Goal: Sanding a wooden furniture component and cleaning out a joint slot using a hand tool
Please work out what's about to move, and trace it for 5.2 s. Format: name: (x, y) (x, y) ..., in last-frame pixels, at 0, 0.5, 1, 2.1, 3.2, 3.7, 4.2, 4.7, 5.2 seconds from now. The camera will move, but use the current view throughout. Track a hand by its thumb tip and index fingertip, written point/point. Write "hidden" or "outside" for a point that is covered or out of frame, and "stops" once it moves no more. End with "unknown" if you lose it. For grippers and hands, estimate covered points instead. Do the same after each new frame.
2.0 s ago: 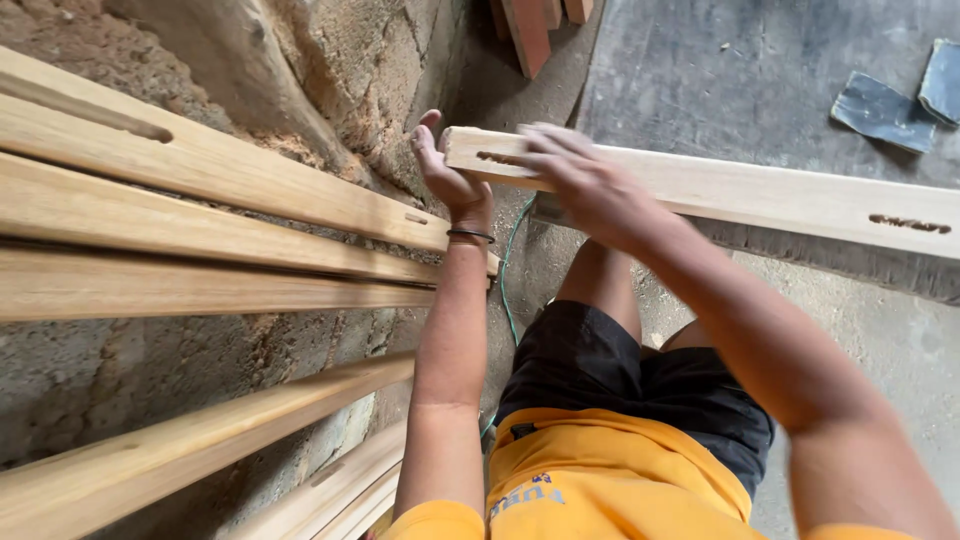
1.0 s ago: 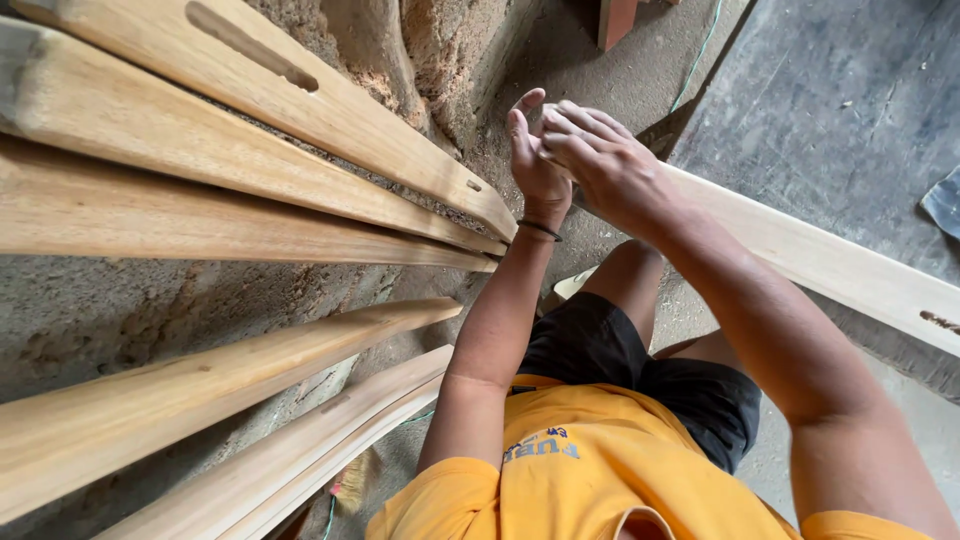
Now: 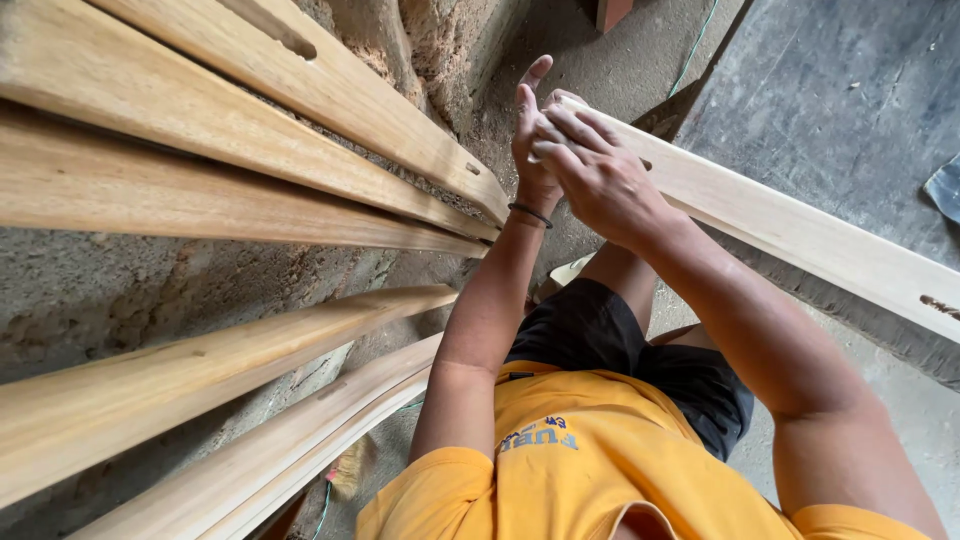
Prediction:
pale slotted wooden plank: (765, 214) (757, 208) (850, 247) (793, 225) (774, 221) (797, 232) (788, 223) (797, 229) (829, 243)
folded sandpaper piece: (561, 129) (809, 226) (828, 203) (889, 260) (640, 126) (707, 164) (643, 129) (913, 257) (789, 209)
right hand: (557, 165)/(539, 148) (786, 251)/(767, 230) (793, 219)/(772, 200) (829, 277)/(834, 245) (614, 157)/(593, 132) (677, 193)/(663, 156) (609, 155)/(601, 120) (872, 272)/(847, 258) (752, 234)/(739, 202)

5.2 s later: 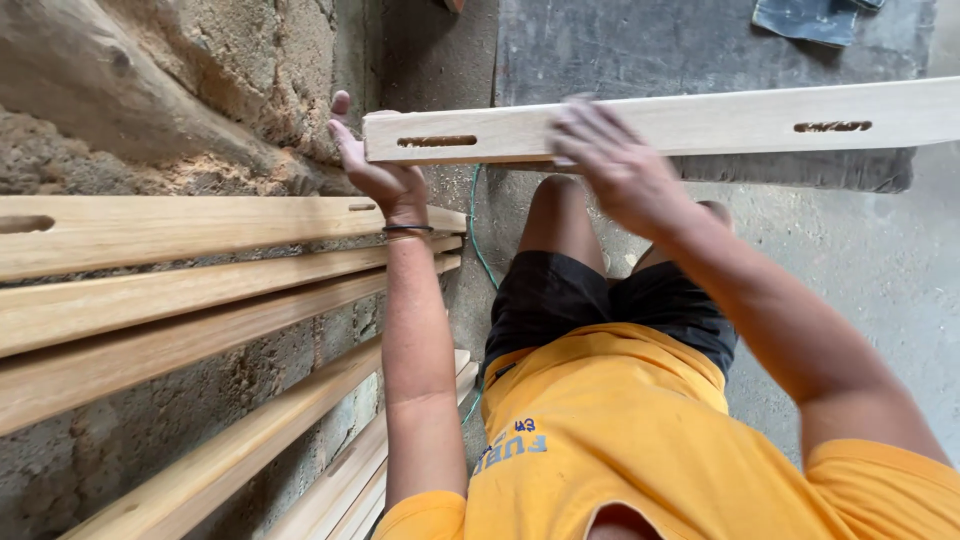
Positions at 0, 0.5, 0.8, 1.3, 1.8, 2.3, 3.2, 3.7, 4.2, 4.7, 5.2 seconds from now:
pale slotted wooden plank: (675, 126) (633, 131) (614, 132) (604, 137) (630, 127) (711, 118) (778, 122) (767, 112) (730, 105) (675, 128) (587, 182)
folded sandpaper piece: (576, 129) (496, 119) (398, 129) (403, 132) (674, 141) (566, 129) (821, 66) (772, 38) stops
dark-handled chisel: hidden hidden hidden hidden hidden hidden hidden hidden outside outside (645, 119)
left hand: (331, 128)/(342, 97) (332, 127)/(340, 98) (328, 129)/(337, 98) (326, 130)/(335, 92) (327, 126)/(339, 90) (329, 126)/(377, 110) (389, 128)/(379, 114) (705, 132)/(647, 87) (686, 113)/(633, 81) (450, 110)/(377, 99) (360, 194)/(367, 171)
right hand: (587, 157)/(554, 137) (482, 146)/(468, 138) (386, 169)/(361, 150) (400, 179)/(366, 163) (669, 168)/(642, 144) (576, 158)/(558, 137) (822, 73)/(816, 53) outside outside outside (647, 125)/(629, 107)

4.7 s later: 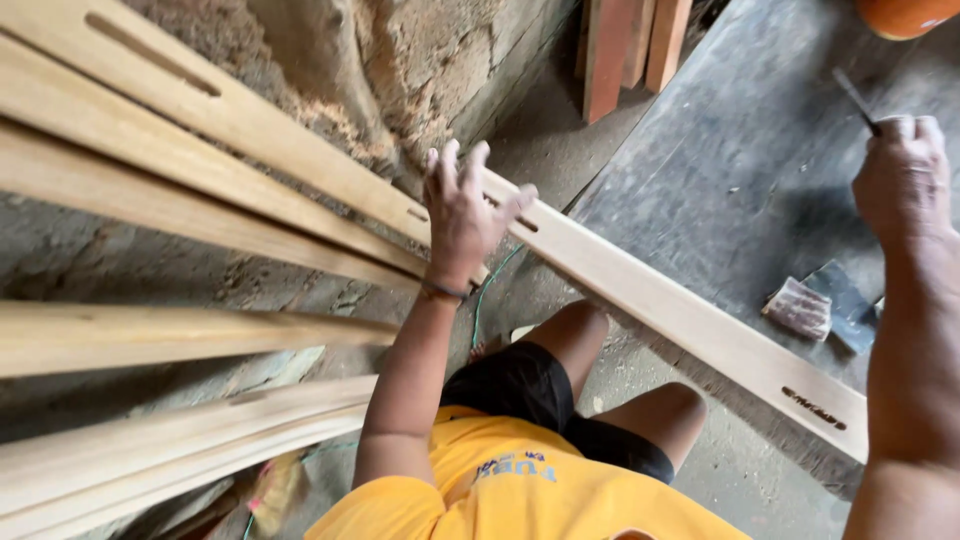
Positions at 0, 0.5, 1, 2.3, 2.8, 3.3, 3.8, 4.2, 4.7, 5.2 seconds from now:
pale slotted wooden plank: (682, 315) (595, 308) (581, 336) (697, 330) (647, 309) (581, 321) (574, 321) stops
dark-handled chisel: (878, 132) (665, 294) (506, 328) (831, 364) (730, 365) (504, 444) (485, 447) stops
left hand: (532, 192)/(488, 150) (428, 203)/(445, 191) (412, 221)/(428, 219) (420, 329)/(429, 325) (485, 343)/(493, 316) (455, 345)/(480, 308) (478, 383)/(477, 310) (476, 380)/(476, 310) stops
right hand: (876, 147)/(880, 132) (665, 299)/(660, 277) (504, 315)/(498, 297) (842, 331)/(846, 331) (756, 340)/(742, 326) (492, 423)/(488, 391) (475, 420)/(471, 382) (470, 419)/(464, 381) (465, 415)/(460, 375) (470, 419)/(466, 381)

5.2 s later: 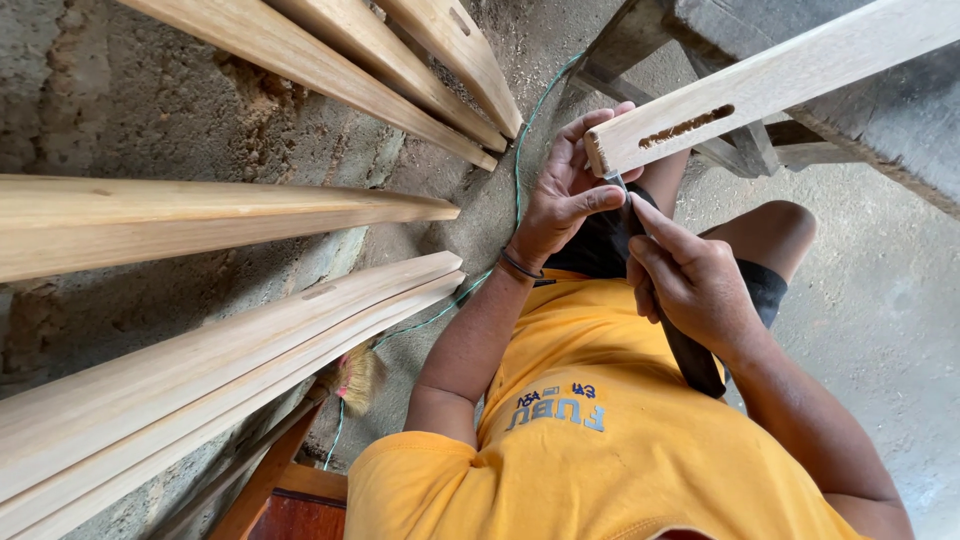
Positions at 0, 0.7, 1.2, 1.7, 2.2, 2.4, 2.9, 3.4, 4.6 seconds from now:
pale slotted wooden plank: (777, 79) (785, 76) (786, 74) (791, 74) (797, 74) (799, 70) (795, 72) (800, 69) (820, 67)
dark-handled chisel: (662, 280) (659, 275) (664, 280) (661, 275) (662, 269) (658, 270) (651, 286) (653, 284) (643, 274)
left hand: (624, 194)/(605, 112) (617, 176)/(606, 112) (623, 185)/(607, 112) (619, 174)/(609, 111) (617, 166)/(609, 112) (623, 175)/(604, 110) (624, 194)/(603, 109) (622, 192)/(602, 105) (608, 173)/(602, 109)
right hand: (635, 246)/(622, 200) (630, 232)/(613, 192) (635, 242)/(620, 206) (633, 233)/(616, 200) (634, 226)/(616, 197) (634, 233)/(617, 193) (656, 309)/(643, 255) (653, 311)/(645, 254) (637, 296)/(631, 243)

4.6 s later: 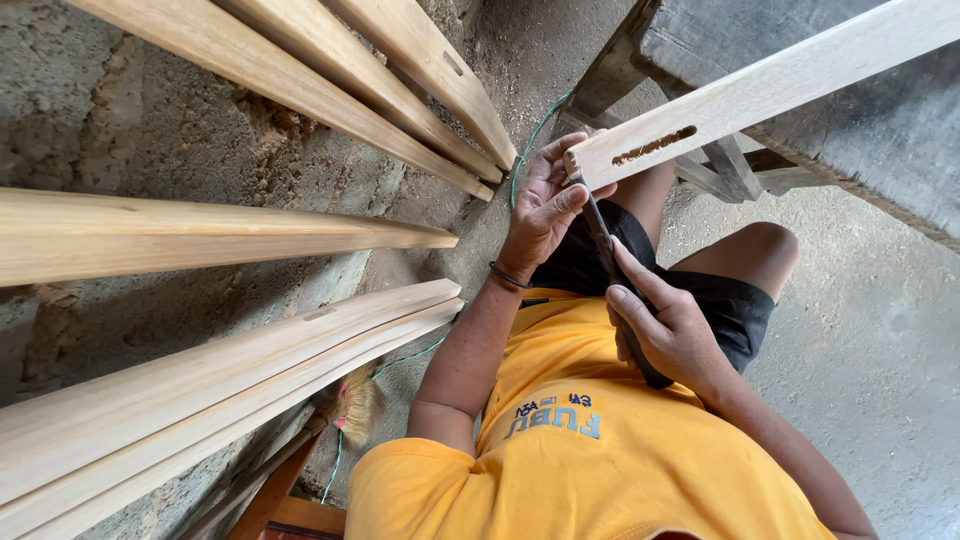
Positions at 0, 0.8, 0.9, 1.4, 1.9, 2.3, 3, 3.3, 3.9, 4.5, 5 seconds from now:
dark-handled chisel: (618, 279) (625, 288) (624, 286) (620, 281) (631, 285) (633, 282) (638, 281) (628, 268) (640, 280) (623, 261) (639, 278)
left hand: (583, 189)/(576, 133) (593, 203)/(580, 138) (592, 202)/(579, 138) (586, 192)/(579, 139) (596, 205)/(582, 145) (595, 201)/(582, 144) (597, 201)/(582, 145) (589, 191)/(583, 147) (601, 203)/(584, 146) (582, 184)/(584, 148) (598, 203)/(577, 142)
right hand: (614, 300)/(605, 251) (624, 308)/(614, 257) (623, 306)/(613, 256) (620, 299)/(608, 249) (629, 305)/(615, 256) (633, 301)/(616, 253) (643, 300)/(623, 253) (632, 288)/(613, 243) (641, 298)/(621, 252) (627, 277)/(607, 233) (641, 295)/(621, 251)

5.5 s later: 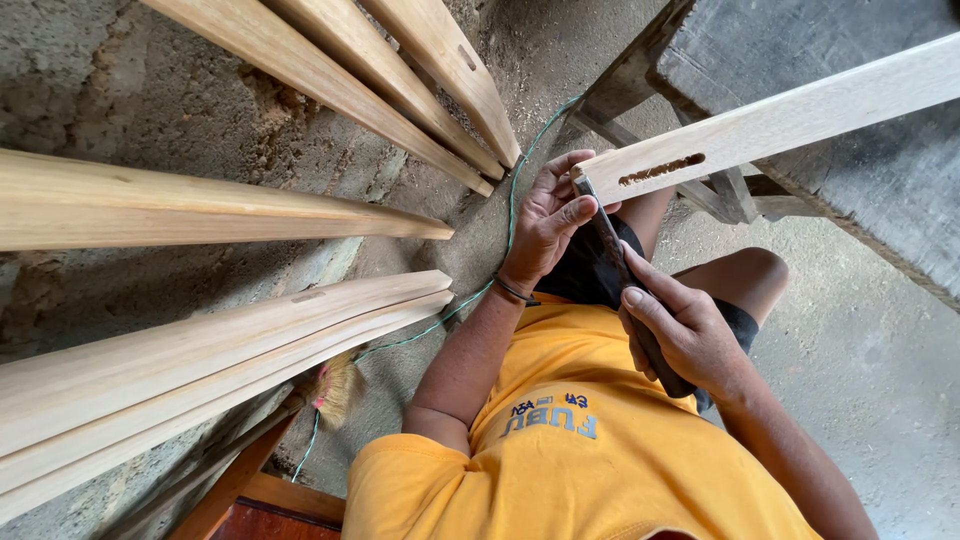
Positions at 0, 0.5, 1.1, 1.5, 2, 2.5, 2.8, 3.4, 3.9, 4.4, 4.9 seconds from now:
dark-handled chisel: (627, 285) (634, 295) (630, 289) (634, 292) (632, 279) (641, 284) (646, 285) (651, 279) (656, 279) (649, 274) (627, 244)
left hand: (594, 205)/(586, 155) (595, 205)/(585, 153) (596, 204)/(584, 151) (598, 206)/(585, 150) (592, 190)/(584, 148) (605, 204)/(580, 143) (604, 200)/(581, 144) (603, 195)/(580, 141) (605, 198)/(580, 142) (597, 190)/(578, 144) (576, 169)/(579, 145)
right hand: (632, 304)/(614, 258) (633, 311)/(617, 264) (632, 306)/(615, 259) (635, 309)/(617, 264) (634, 297)/(617, 250) (647, 300)/(627, 249) (649, 298)/(627, 248) (654, 290)/(630, 242) (659, 293)/(630, 246) (650, 288)/(623, 239) (630, 259)/(605, 215)

